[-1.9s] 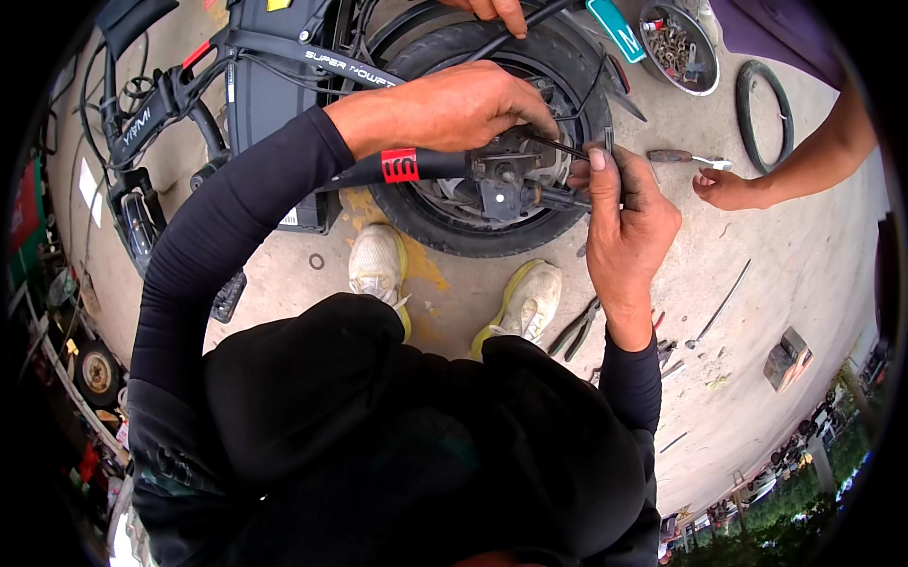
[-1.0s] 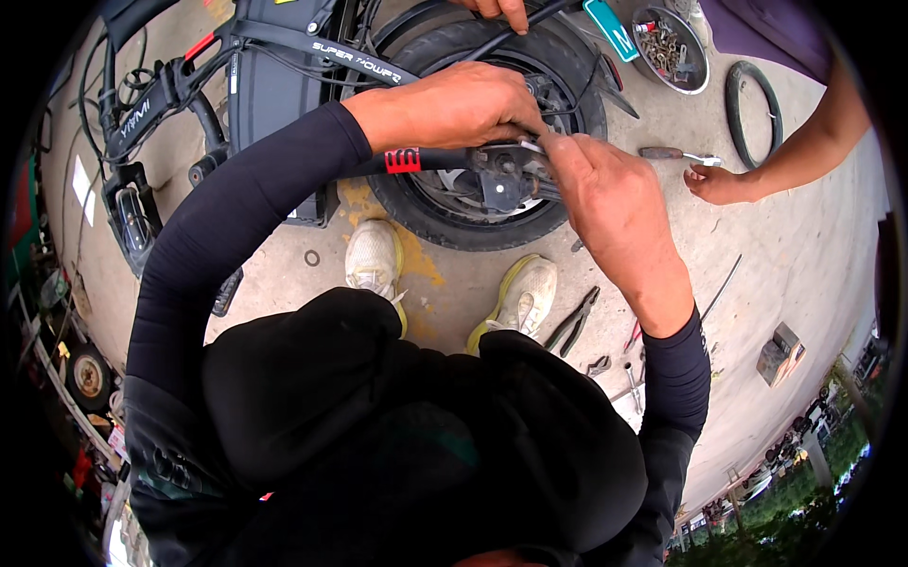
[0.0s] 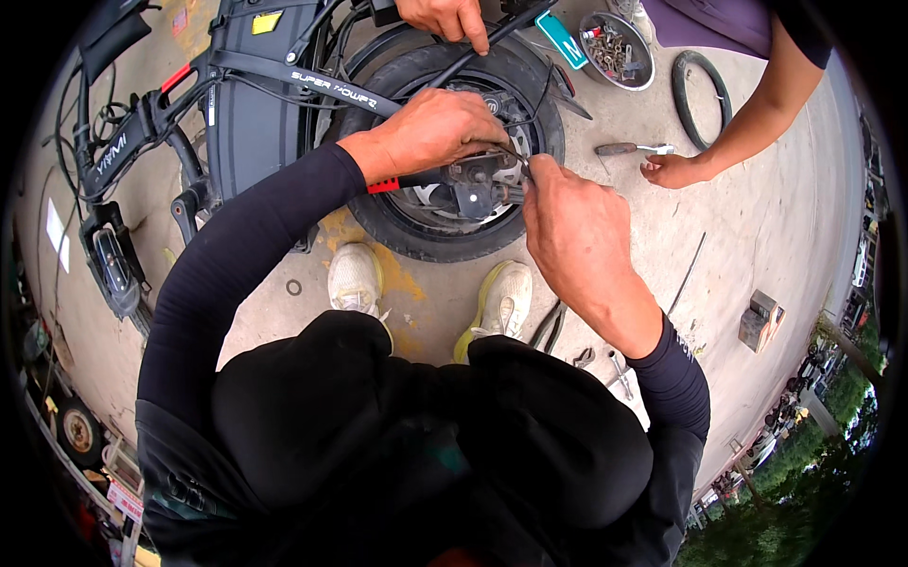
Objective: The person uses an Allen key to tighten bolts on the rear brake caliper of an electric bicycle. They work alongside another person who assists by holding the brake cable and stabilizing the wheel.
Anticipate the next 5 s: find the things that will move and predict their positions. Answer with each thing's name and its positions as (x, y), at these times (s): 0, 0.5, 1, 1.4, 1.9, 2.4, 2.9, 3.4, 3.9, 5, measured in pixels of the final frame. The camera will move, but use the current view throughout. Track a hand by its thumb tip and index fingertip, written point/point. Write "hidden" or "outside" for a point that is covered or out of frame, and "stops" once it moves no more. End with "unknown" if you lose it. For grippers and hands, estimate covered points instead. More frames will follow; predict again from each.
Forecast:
L-shaped Allen key: (516, 157) (518, 153) (511, 147) (509, 140) (517, 155) (482, 333) (579, 227) (503, 180) (495, 180) (568, 153)
left hand: (490, 150)/(503, 139) (478, 148)/(494, 134) (473, 148)/(491, 135) (475, 146)/(491, 133) (471, 151)/(494, 135) (476, 136)/(502, 113) (459, 144)/(492, 137) (470, 148)/(489, 137) (454, 99)/(476, 82) (443, 98)/(432, 89)
right hand: (526, 195)/(543, 182) (503, 167)/(533, 166) (503, 198)/(530, 191) (527, 185)/(532, 164) (505, 166)/(526, 138) (488, 392)/(460, 269) (581, 149)/(558, 151) (522, 130)/(509, 123) (518, 131)/(507, 121) (627, 138)/(601, 120)

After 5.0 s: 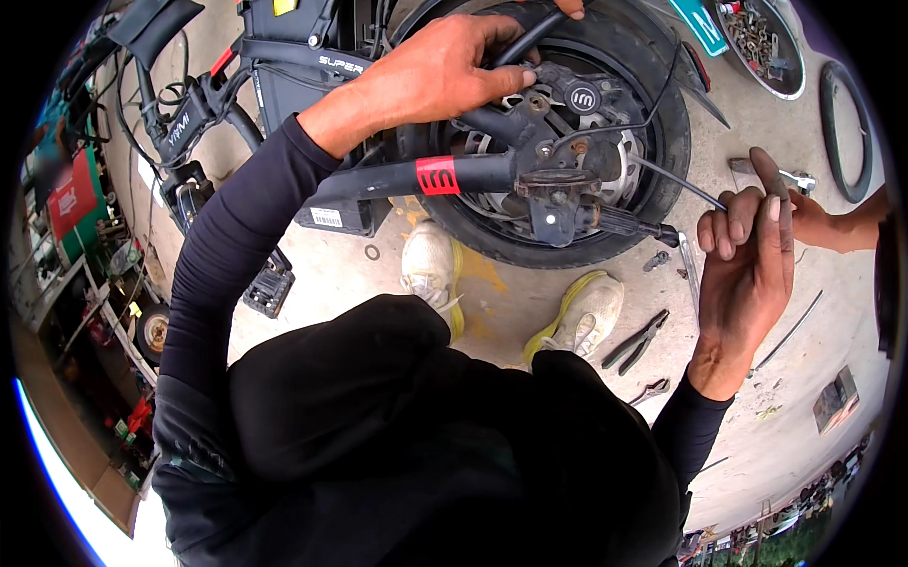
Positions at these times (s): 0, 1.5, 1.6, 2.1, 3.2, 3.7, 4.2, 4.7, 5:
L-shaped Allen key: (684, 184) (603, 133) (603, 133) (596, 137) hidden (596, 137) (483, 113) (713, 293) (708, 302)
left hand: (523, 78)/(513, 63) (528, 76)/(509, 70) (527, 77)/(509, 69) (509, 94)/(522, 58) (518, 90)/(523, 47) (521, 87)/(528, 44) (481, 87)/(509, 42) (499, 79)/(510, 42) (481, 76)/(490, 32)
right hand: (767, 189)/(737, 145) (685, 143)/(659, 116) (686, 144)/(659, 117) (680, 145)/(653, 117) (539, 97)/(531, 59) (538, 137)/(565, 104) (484, 135)/(498, 127) (701, 293)/(705, 295) (681, 294)/(692, 287)

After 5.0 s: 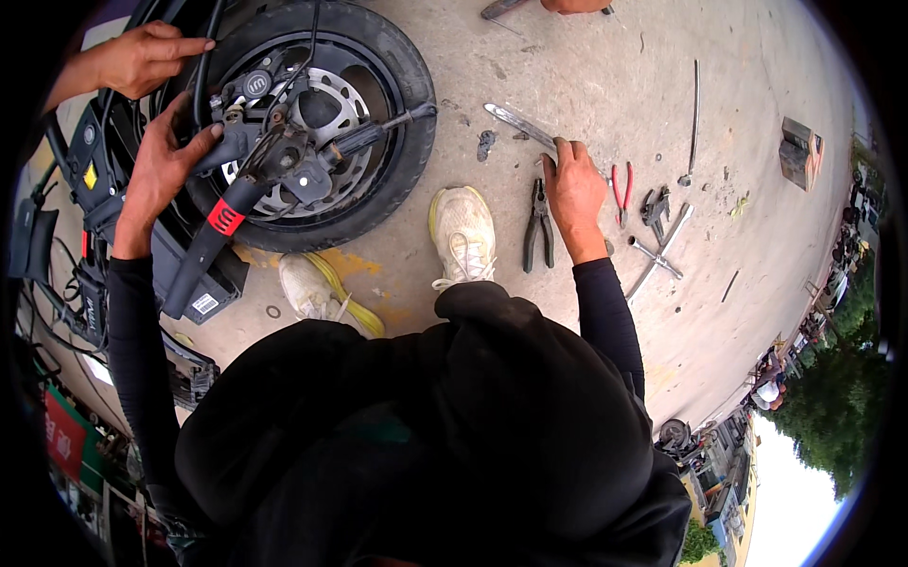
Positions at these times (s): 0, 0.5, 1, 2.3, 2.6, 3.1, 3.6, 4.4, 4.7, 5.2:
L-shaped Allen key: (562, 143) (551, 164) (541, 186) stops
short bolt with washer: hidden hidden (293, 210) (289, 220) (288, 211) (253, 181) (255, 160) (252, 96) stops
left hand: (212, 130)/(206, 94) (221, 218)/(209, 166) (290, 228)/(283, 208) (282, 233)/(279, 206) (273, 225)/(267, 198) (246, 196)/(261, 167) (242, 168)/(252, 149) (241, 146)/(231, 120) (241, 145)/(231, 124) (242, 140)/(238, 121)
right hand: (544, 156)/(550, 143) (543, 146)/(547, 140) (302, 210)/(300, 194) (291, 223)/(305, 209) (301, 216)/(297, 192) (257, 174)/(262, 173) (256, 153)/(268, 150) (259, 89)/(272, 81) stops

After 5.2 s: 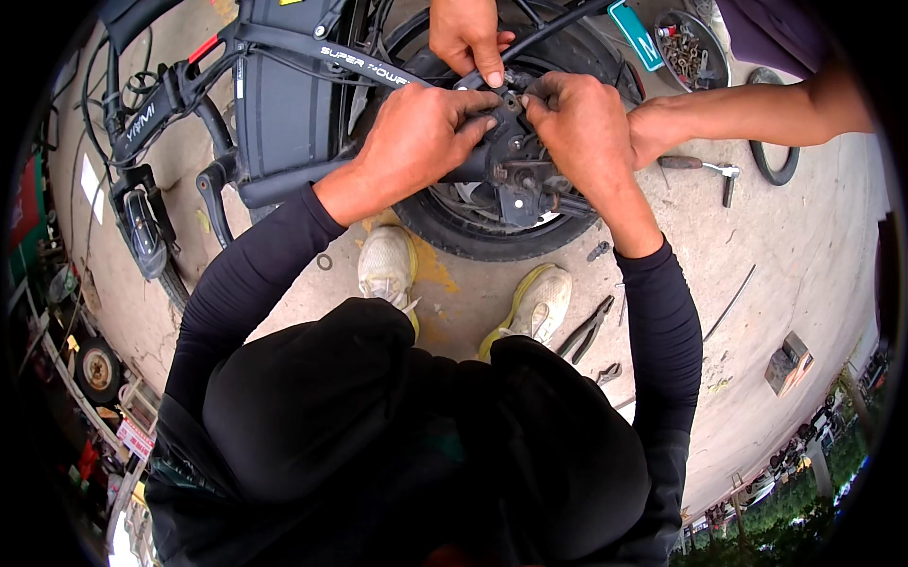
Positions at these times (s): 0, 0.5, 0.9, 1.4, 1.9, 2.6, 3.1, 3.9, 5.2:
L-shaped Allen key: (620, 310) (620, 310) (620, 310) (620, 310) (620, 310) (620, 310) (622, 295) (635, 201) (577, 142)
right hand: (529, 100)/(536, 99) (528, 102)/(541, 107) (540, 104)/(539, 99) (533, 102)/(532, 94) (532, 106)/(525, 95) (626, 185)/(621, 172) (620, 304)/(627, 305) (628, 198)/(619, 184) (561, 134)/(557, 125)

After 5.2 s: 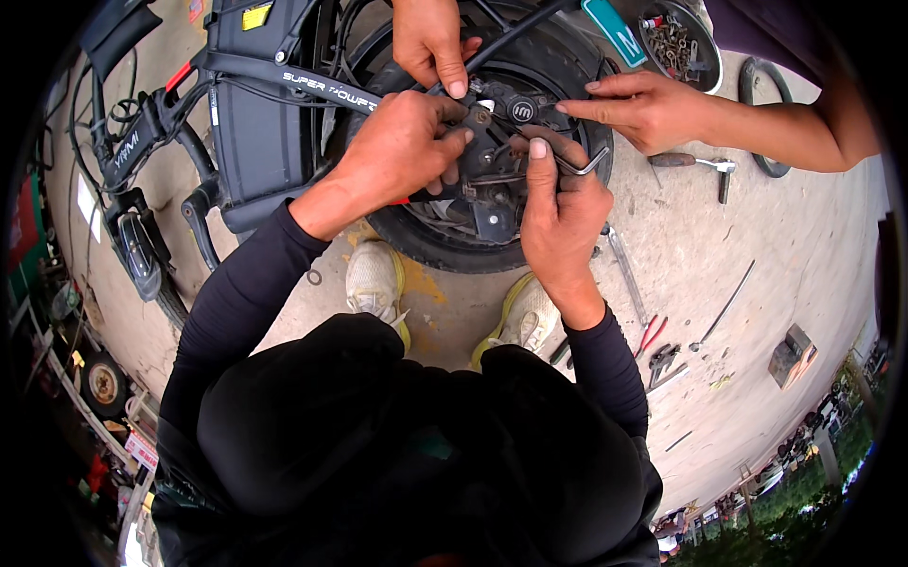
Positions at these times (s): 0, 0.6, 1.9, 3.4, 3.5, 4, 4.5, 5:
L-shaped Allen key: (550, 153) (550, 123) (556, 125) (548, 136) (548, 134) (547, 172) (599, 208) (605, 290)
left hand: (470, 138)/(462, 125) (465, 135)/(463, 130) (466, 141)/(458, 123) (468, 142)/(459, 122) (468, 141)/(459, 122) (468, 138)/(457, 113) (462, 140)/(456, 113) (489, 101)/(508, 64)
right hand: (534, 144)/(531, 134) (573, 110)/(538, 121) (578, 117)/(549, 120) (575, 131)/(539, 144) (574, 127)/(539, 139) (531, 163)/(531, 153) (593, 202)/(587, 186) (602, 264)/(606, 282)

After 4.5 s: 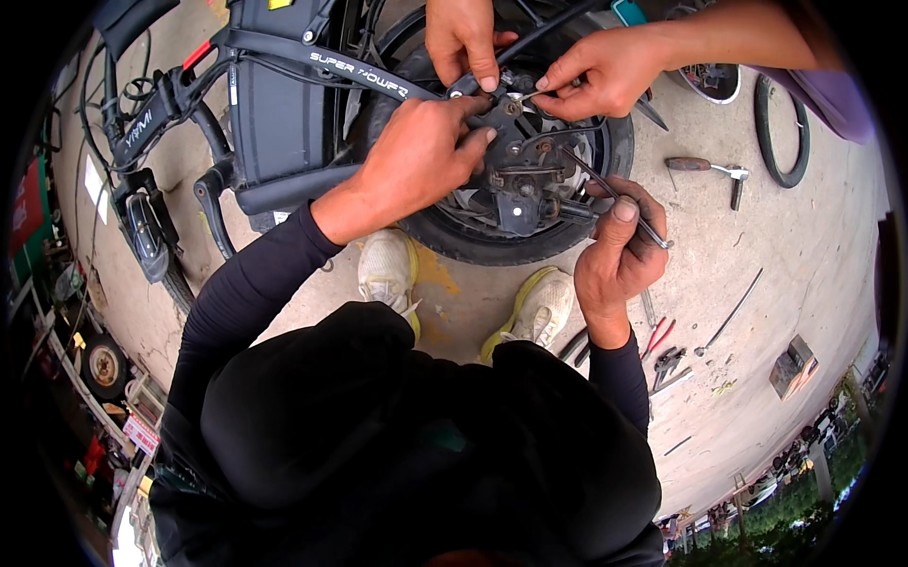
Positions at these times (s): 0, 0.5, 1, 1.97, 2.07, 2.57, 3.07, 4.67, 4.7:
L-shaped Allen key: (621, 203) (616, 288) (596, 266) hidden hidden hidden hidden hidden hidden
long steel bolt: (531, 96) (534, 91) (530, 101) (523, 123) (523, 120) (520, 117) (523, 117) (517, 110) (514, 109)
left hand: (486, 130)/(480, 103) (516, 92)/(537, 56) (534, 75)/(556, 50) (467, 148)/(470, 123) (465, 145)/(469, 119) (468, 151)/(475, 115) (469, 154)/(479, 122) (466, 141)/(466, 116) (466, 140)/(467, 114)
right hand: (616, 196)/(609, 181) (614, 262)/(617, 279) (607, 270)/(611, 291) (529, 158)/(536, 135) (529, 151)/(537, 126) (520, 145)/(519, 125) (521, 144)/(519, 118) (512, 120)/(524, 109) (511, 119)/(523, 109)

